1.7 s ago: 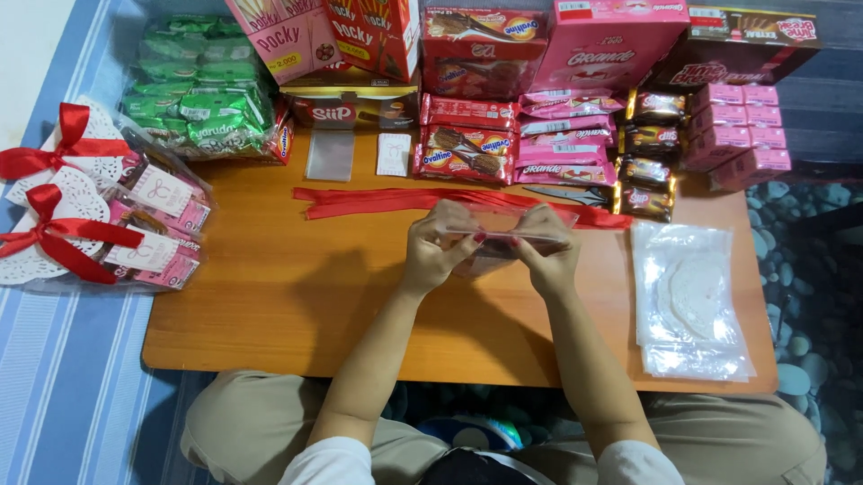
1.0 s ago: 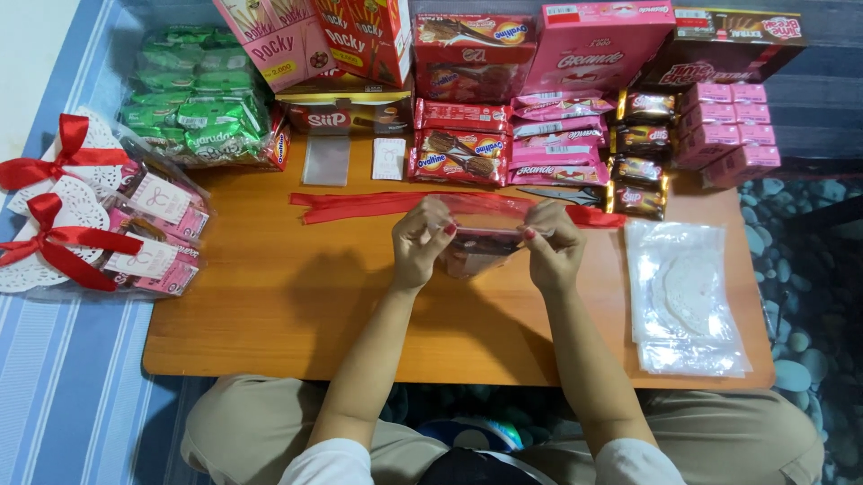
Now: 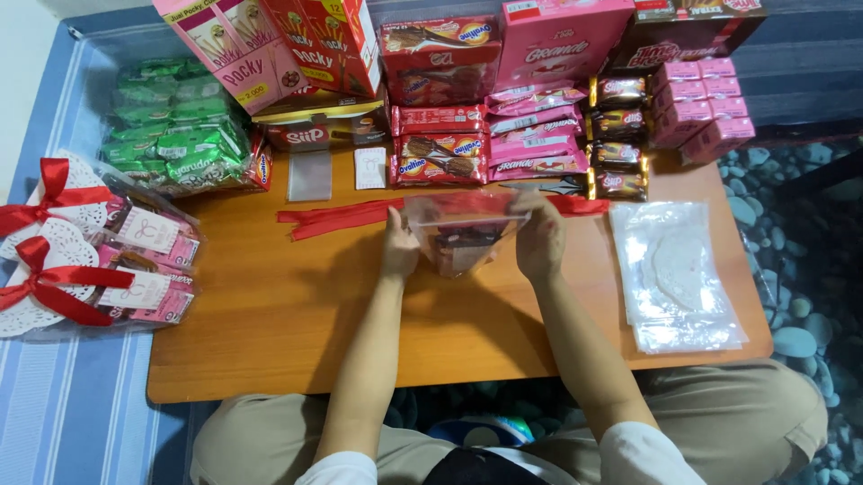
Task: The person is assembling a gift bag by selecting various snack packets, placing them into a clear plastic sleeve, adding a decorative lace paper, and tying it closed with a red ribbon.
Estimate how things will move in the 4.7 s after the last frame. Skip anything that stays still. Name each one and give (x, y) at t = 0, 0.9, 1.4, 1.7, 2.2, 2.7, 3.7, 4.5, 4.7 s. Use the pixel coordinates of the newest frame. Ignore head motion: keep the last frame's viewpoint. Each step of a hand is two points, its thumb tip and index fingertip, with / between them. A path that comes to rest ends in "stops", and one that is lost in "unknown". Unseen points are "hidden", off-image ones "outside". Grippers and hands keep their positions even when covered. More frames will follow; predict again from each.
clear plastic bag filled with snacks: (461, 236) (466, 231) (470, 232) (471, 233) (469, 238) (491, 268) (496, 316) (488, 308) (488, 308)
white lace paper doily: (678, 271) (678, 271) (687, 273) (676, 259) (591, 226) (603, 234) (508, 255) (496, 273) (498, 274)
left hand: (390, 206)/(418, 209) (438, 206)/(437, 199) (439, 216)/(438, 208) (439, 213)/(439, 212) (461, 270)/(435, 201) (486, 297)/(475, 280) (495, 275)/(468, 206) (475, 246)/(467, 235) (472, 251)/(472, 239)
right hand: (554, 221)/(511, 212) (688, 230)/(723, 215) (655, 285)/(718, 279) (683, 270)/(706, 248) (626, 231)/(643, 201) (647, 244)/(666, 239) (565, 265)/(575, 262) (529, 247)/(529, 231) (533, 245)/(531, 234)

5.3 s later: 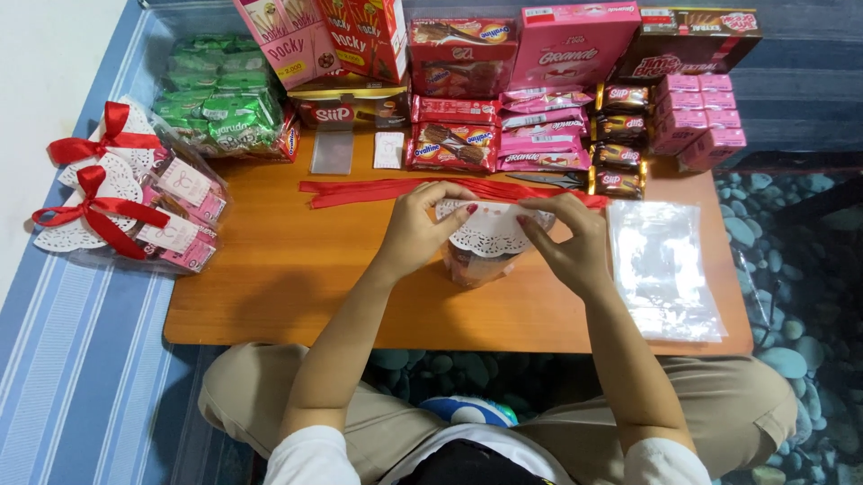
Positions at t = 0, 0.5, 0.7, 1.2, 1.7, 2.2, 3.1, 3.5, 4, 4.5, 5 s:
red satin ribbon strip: hidden hidden hidden hidden hidden hidden (531, 178) (538, 154) (553, 190) (556, 201) (564, 212)
left hand: (469, 211)/(475, 198) (468, 221)/(467, 193) (468, 228)/(456, 197) (424, 224)/(425, 195) (374, 199)/(370, 185) (383, 196)/(379, 191) (513, 150)/(520, 141) (478, 160)/(481, 150) (519, 175)/(535, 167) (520, 171)/(531, 157) (487, 199)/(492, 173)
right hand: (521, 219)/(519, 201) (520, 220)/(522, 202) (521, 229)/(538, 195) (569, 228)/(560, 209) (562, 216)/(555, 220) (558, 221)/(554, 226) (526, 151)/(511, 113) (581, 157)/(573, 139) (583, 153)/(540, 137) (528, 166)/(527, 150) (526, 168)/(528, 164)

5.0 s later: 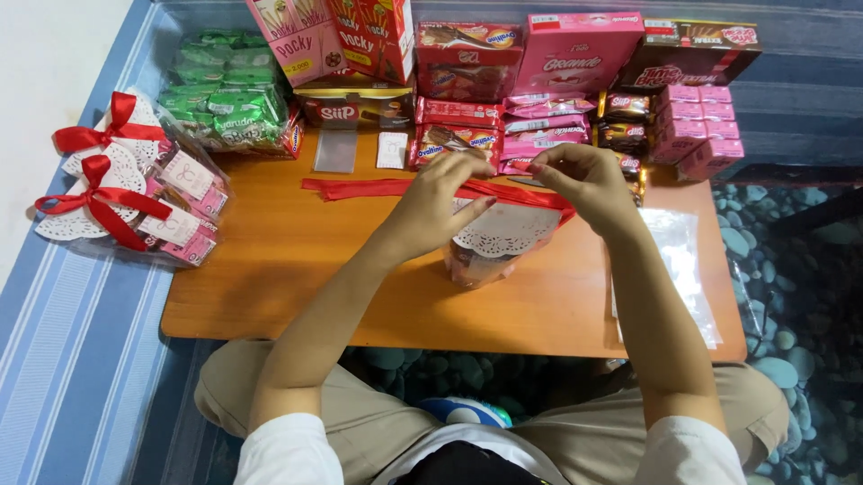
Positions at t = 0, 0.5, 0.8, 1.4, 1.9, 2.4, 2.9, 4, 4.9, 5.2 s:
red satin ribbon strip: (564, 216) (556, 262) (550, 265) (535, 278) (528, 280) (526, 279) (525, 280) (540, 262) (505, 194) (558, 224)
left hand: (489, 200)/(494, 175) (478, 210)/(486, 202) (478, 212)/(487, 204) (477, 214)/(481, 206) (476, 216)/(482, 207) (479, 212)/(479, 209) (483, 215)/(482, 210) (469, 206)/(480, 197) (488, 197)/(490, 195) (477, 209)/(484, 197)
right hand: (527, 171)/(530, 168) (506, 202)/(509, 190) (499, 205)/(500, 196) (498, 215)/(493, 213) (488, 217)/(479, 217) (495, 215)/(487, 211) (491, 215)/(482, 217) (514, 193)/(513, 186) (510, 195)/(509, 194) (522, 183)/(522, 176)

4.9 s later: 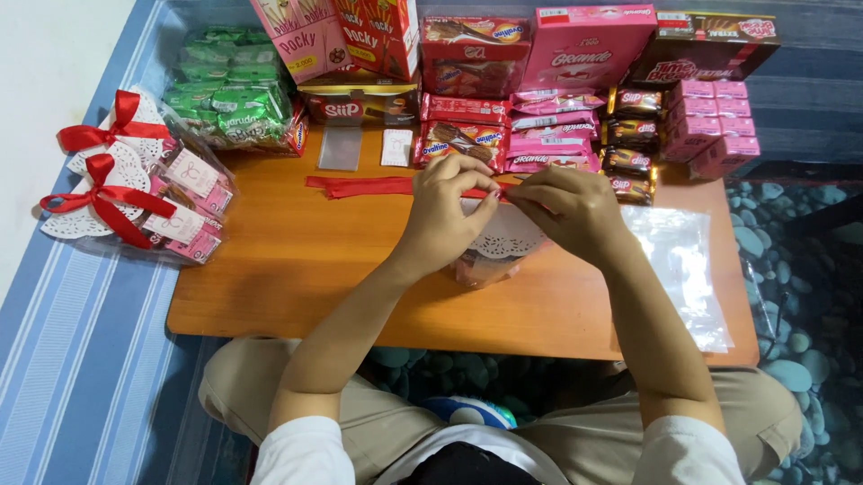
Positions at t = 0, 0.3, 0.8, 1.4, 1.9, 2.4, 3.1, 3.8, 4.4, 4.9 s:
white lace paper doily: (507, 232) (507, 230) (508, 232) (509, 235) (511, 235) (512, 232) (513, 232) (489, 232) (508, 229) (514, 230)
red satin ribbon strip: (510, 194) (565, 225) (530, 270) (528, 269) (529, 271) (528, 269) (528, 272) (452, 238) (479, 236) (489, 218)
left hand: (492, 197)/(494, 195) (481, 210)/(488, 197) (480, 210)/(487, 204) (482, 212)/(487, 206) (481, 213)/(486, 201) (479, 212)/(482, 208) (490, 213)/(486, 213) (394, 250)/(391, 252) (487, 250)/(477, 224) (488, 217)/(489, 215)
right hand: (515, 196)/(513, 194) (527, 182)/(528, 176) (495, 207)/(489, 205) (495, 221)/(489, 214) (498, 216)/(492, 212) (501, 212)/(494, 210) (533, 169)/(509, 174) (503, 224)/(497, 210) (519, 193)/(501, 183) (502, 222)/(489, 204)

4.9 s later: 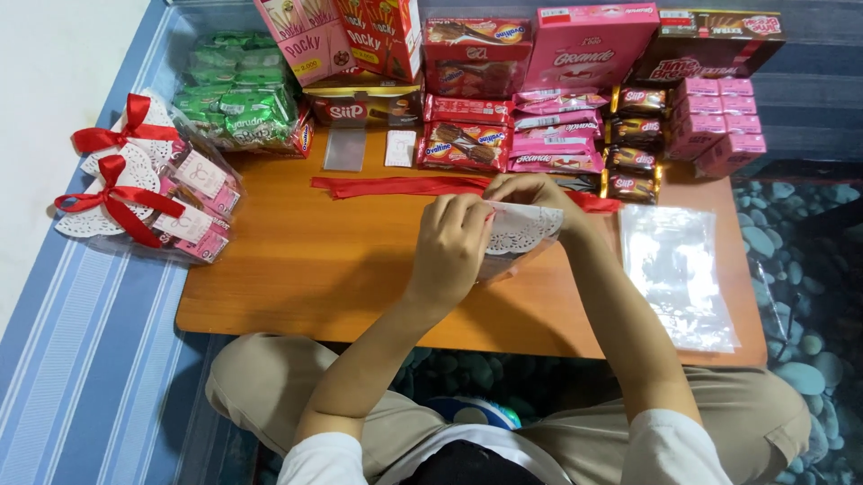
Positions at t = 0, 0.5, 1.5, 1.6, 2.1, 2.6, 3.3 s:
red satin ribbon strip: (488, 216) (477, 226) (543, 202) (560, 201) (608, 214) (615, 192) (563, 266)
left hand: (487, 215)/(487, 213) (485, 215)/(485, 212) (477, 228)/(491, 213) (474, 230)/(479, 210) (563, 293)/(561, 247) (553, 312)/(548, 285) (562, 273)/(574, 249)
right hand: (502, 220)/(489, 203) (499, 216)/(489, 208) (561, 190)/(546, 177) (587, 192)/(575, 175) (663, 249)/(634, 224) (667, 267)/(646, 184) (585, 283)/(587, 243)

